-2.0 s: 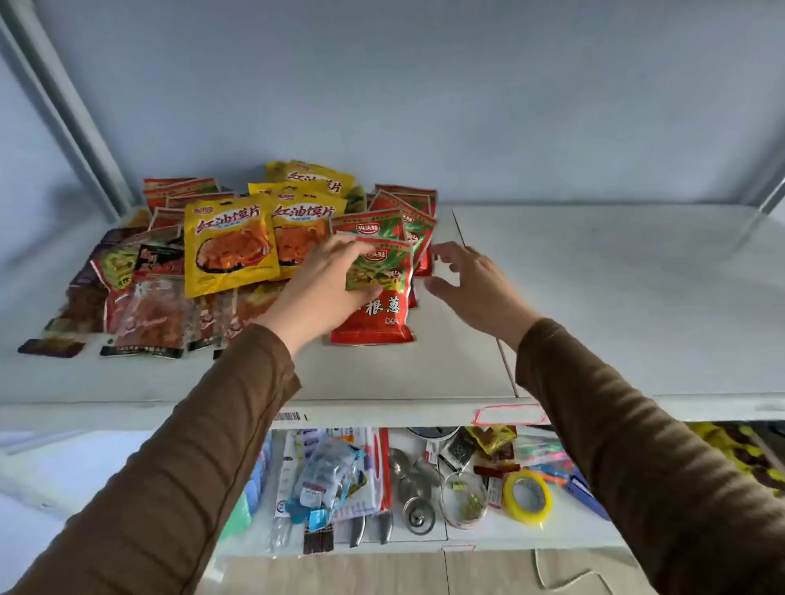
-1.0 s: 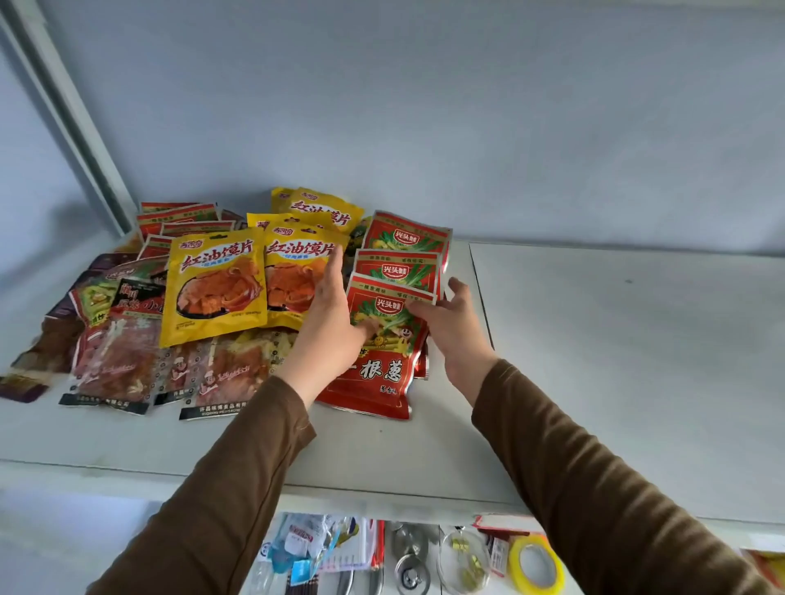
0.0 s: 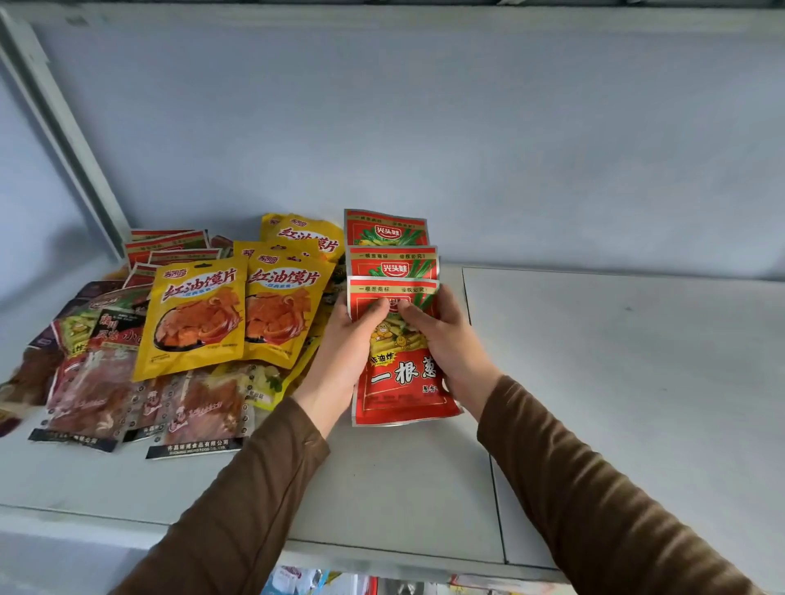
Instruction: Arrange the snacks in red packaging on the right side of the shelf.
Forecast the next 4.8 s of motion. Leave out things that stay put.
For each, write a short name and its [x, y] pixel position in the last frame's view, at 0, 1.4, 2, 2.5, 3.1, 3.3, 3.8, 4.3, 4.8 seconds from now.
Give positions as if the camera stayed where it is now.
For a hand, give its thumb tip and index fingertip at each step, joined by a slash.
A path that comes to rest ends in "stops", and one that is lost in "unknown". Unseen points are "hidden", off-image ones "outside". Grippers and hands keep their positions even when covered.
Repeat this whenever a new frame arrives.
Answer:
bunch of red snack packets: [395, 329] [340, 322] [426, 328] [551, 321] [766, 341] outside outside outside outside
left hand: [388, 294]/[377, 283] [338, 312]/[323, 295] [418, 307]/[396, 289] [572, 306]/[558, 292] outside outside outside outside outside
right hand: [399, 304]/[408, 289] [394, 319]/[430, 301] [486, 266]/[465, 264] [624, 285]/[613, 269] outside outside outside outside outside

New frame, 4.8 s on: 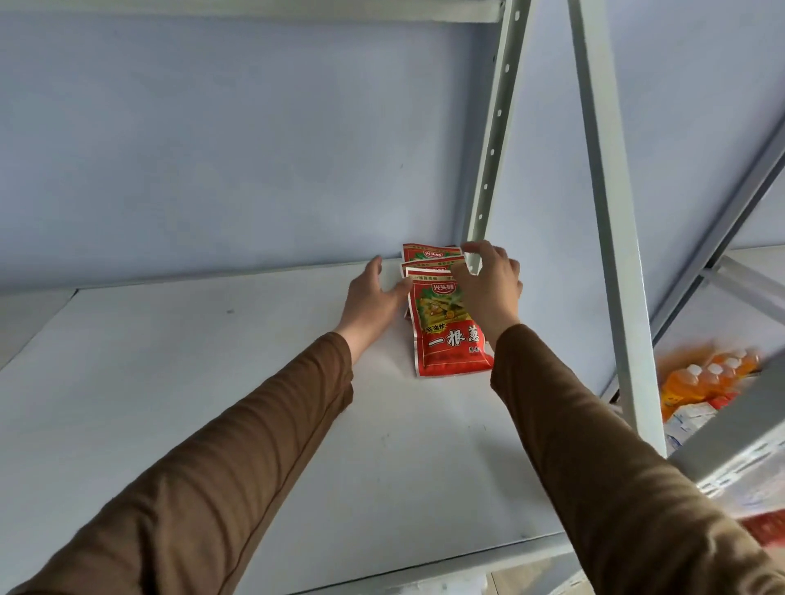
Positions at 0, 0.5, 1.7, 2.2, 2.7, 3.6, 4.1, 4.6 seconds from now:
bunch of red snack packets: [444, 314] [442, 288] stops
pair of red snack packets: outside outside outside outside outside outside [62, 329] [305, 359]
left hand: [413, 275]/[381, 256] [234, 310]/[232, 275] outside outside outside outside outside [246, 374]/[247, 347]
right hand: [456, 261]/[460, 247] [278, 290]/[278, 271] outside outside outside outside outside/[4, 307] [270, 343]/[290, 326]

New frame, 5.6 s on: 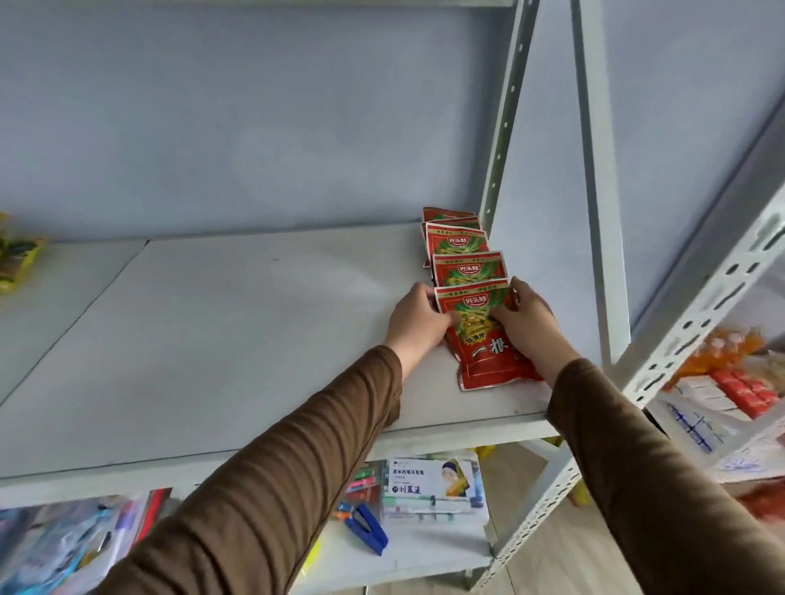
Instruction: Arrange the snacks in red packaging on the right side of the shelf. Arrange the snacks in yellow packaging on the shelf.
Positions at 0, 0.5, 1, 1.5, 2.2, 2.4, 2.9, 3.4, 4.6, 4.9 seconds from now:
pair of red snack packets: [481, 324] [480, 302] stops
left hand: [463, 308]/[442, 299] [365, 312]/[352, 290] [27, 360]/[22, 336] outside outside outside outside outside outside outside
right hand: [489, 300]/[505, 280] [400, 305]/[403, 282] [67, 340]/[83, 303] outside outside outside outside outside outside outside

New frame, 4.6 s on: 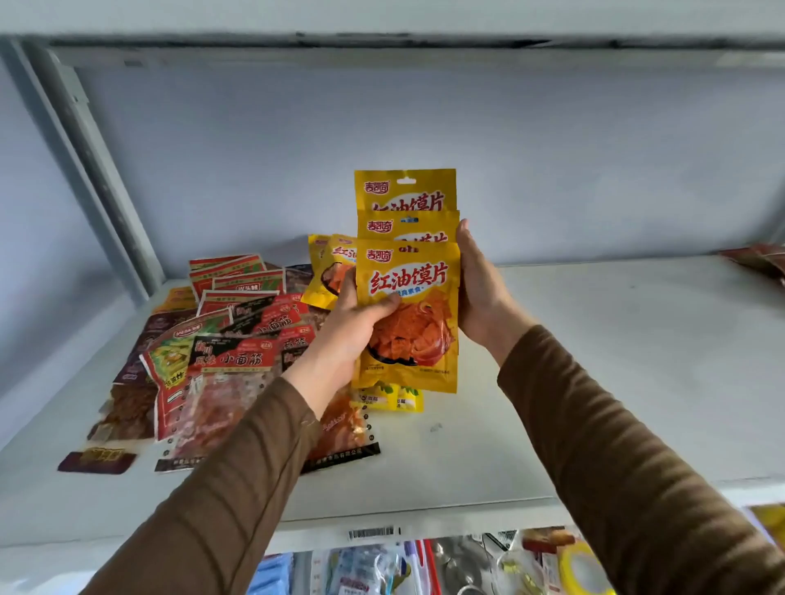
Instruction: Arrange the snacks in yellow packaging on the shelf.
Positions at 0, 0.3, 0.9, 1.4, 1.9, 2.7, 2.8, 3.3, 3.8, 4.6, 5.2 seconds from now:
bunch of yellow snack packets: [407, 292] [504, 282] [683, 296] [755, 293] [747, 283] [731, 275] stops
bunch of yellow snack packets: [331, 270] [331, 270] [331, 270] [331, 270] [331, 270] [331, 270] [331, 270] [331, 270] [331, 270] [352, 277] [362, 273]
left hand: [401, 294]/[379, 260] [498, 284]/[476, 258] [679, 290]/[655, 272] [752, 287]/[737, 278] [748, 278]/[744, 278] [734, 273]/[693, 258] [728, 277]/[694, 259] [606, 313]/[589, 291] [492, 310]/[478, 295] [329, 280]/[316, 259] [323, 269]/[310, 248]
right hand: [460, 225]/[416, 241] [527, 257]/[520, 248] [694, 287]/[694, 268] [775, 281]/[768, 267] [777, 272]/[768, 265] [782, 261]/[768, 246] [766, 267]/[751, 255] [641, 302]/[622, 292] [519, 296]/[506, 275] [360, 267]/[393, 260] [384, 267]/[391, 241]

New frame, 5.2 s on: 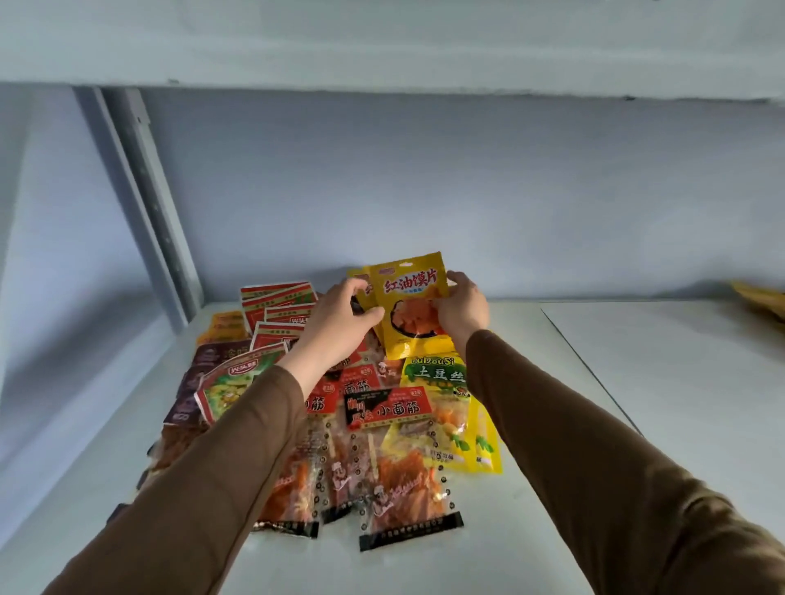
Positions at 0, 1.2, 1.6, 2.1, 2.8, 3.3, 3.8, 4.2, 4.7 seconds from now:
bunch of yellow snack packets: [411, 304] [349, 283] [403, 270] [472, 278] [643, 334] [768, 389] outside outside outside
left hand: [385, 306]/[368, 281] [342, 272]/[332, 266] [405, 276]/[369, 276] [486, 281]/[459, 274] [739, 333]/[684, 306] outside outside outside outside
right hand: [440, 302]/[447, 274] [412, 280]/[421, 269] [441, 239]/[426, 231] [536, 254]/[513, 241] [731, 324]/[724, 299] outside outside outside outside

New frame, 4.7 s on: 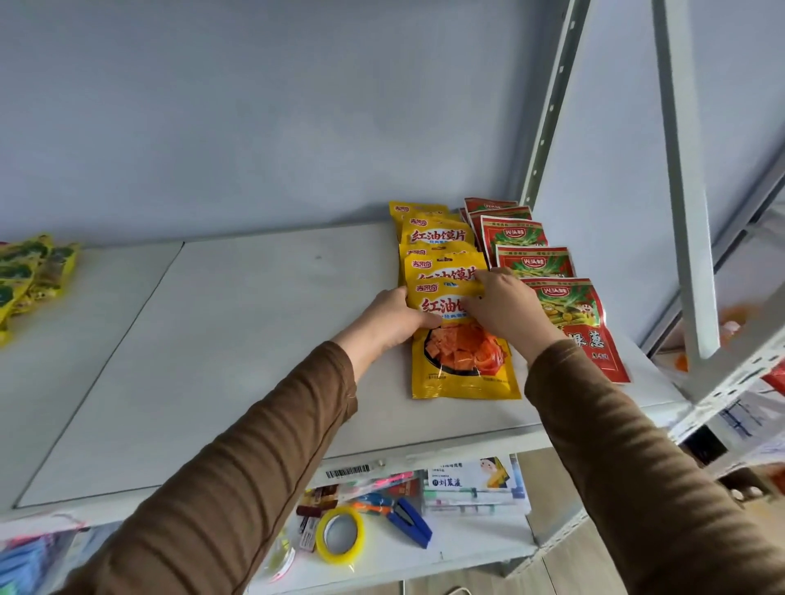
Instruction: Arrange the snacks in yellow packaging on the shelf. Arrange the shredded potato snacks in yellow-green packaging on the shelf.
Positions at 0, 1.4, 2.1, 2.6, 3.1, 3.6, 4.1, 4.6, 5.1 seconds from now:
bunch of yellow snack packets: [457, 325] hidden hidden hidden hidden hidden hidden [418, 308] [418, 308]
bunch of yellow-green shredded potato packets: outside outside outside outside outside outside outside outside [155, 281]
left hand: [449, 315]/[433, 296] outside outside outside outside outside outside outside [139, 286]/[133, 236]
right hand: [466, 298]/[475, 281] outside outside outside outside outside outside outside [161, 261]/[185, 243]

